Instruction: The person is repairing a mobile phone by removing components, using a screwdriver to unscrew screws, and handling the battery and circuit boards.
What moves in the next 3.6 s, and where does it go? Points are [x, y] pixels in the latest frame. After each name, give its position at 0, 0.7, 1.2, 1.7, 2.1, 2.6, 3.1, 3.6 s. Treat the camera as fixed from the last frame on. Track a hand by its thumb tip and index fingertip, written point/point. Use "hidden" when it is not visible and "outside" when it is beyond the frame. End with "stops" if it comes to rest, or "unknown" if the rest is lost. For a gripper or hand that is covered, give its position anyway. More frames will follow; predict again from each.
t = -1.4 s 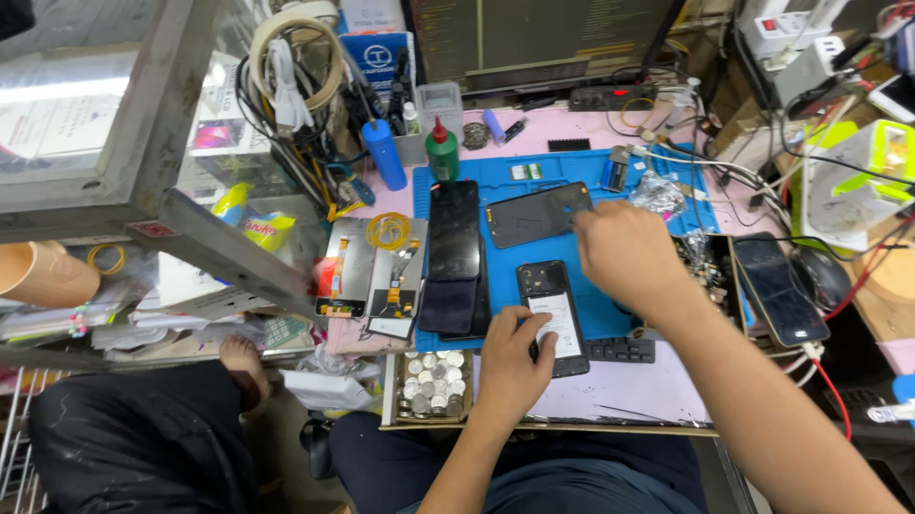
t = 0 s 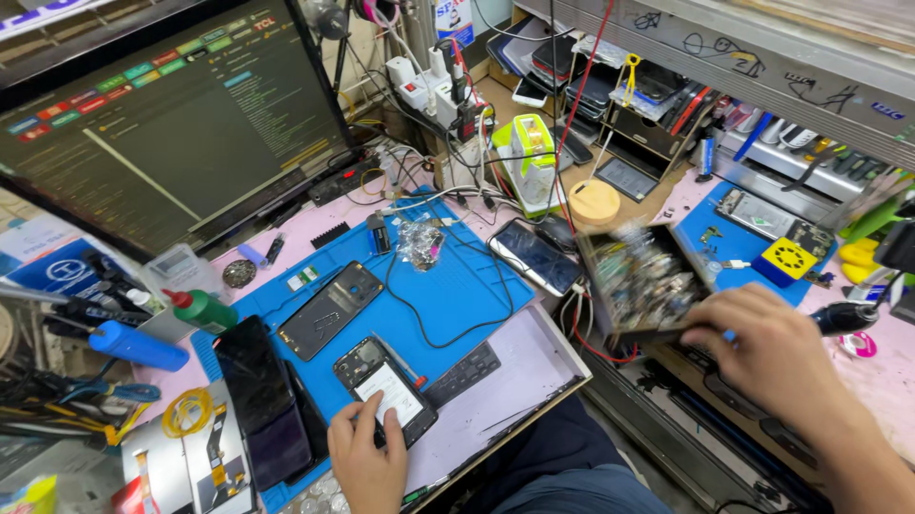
small box tray of phone parts: [646, 278] [614, 163] [622, 158] [618, 163] [629, 156] [626, 156] hidden hidden
left hand: [393, 411]/[380, 393] [396, 410]/[384, 389] [398, 413]/[384, 390] [397, 415]/[384, 392] [396, 417]/[384, 392] [394, 420]/[384, 397] [400, 420]/[389, 402] [408, 448]/[424, 463]
right hand: [681, 332]/[685, 317] [618, 196]/[628, 179] [618, 191]/[628, 174] [611, 200]/[618, 193] [629, 185]/[640, 176] [641, 176]/[644, 176] unknown

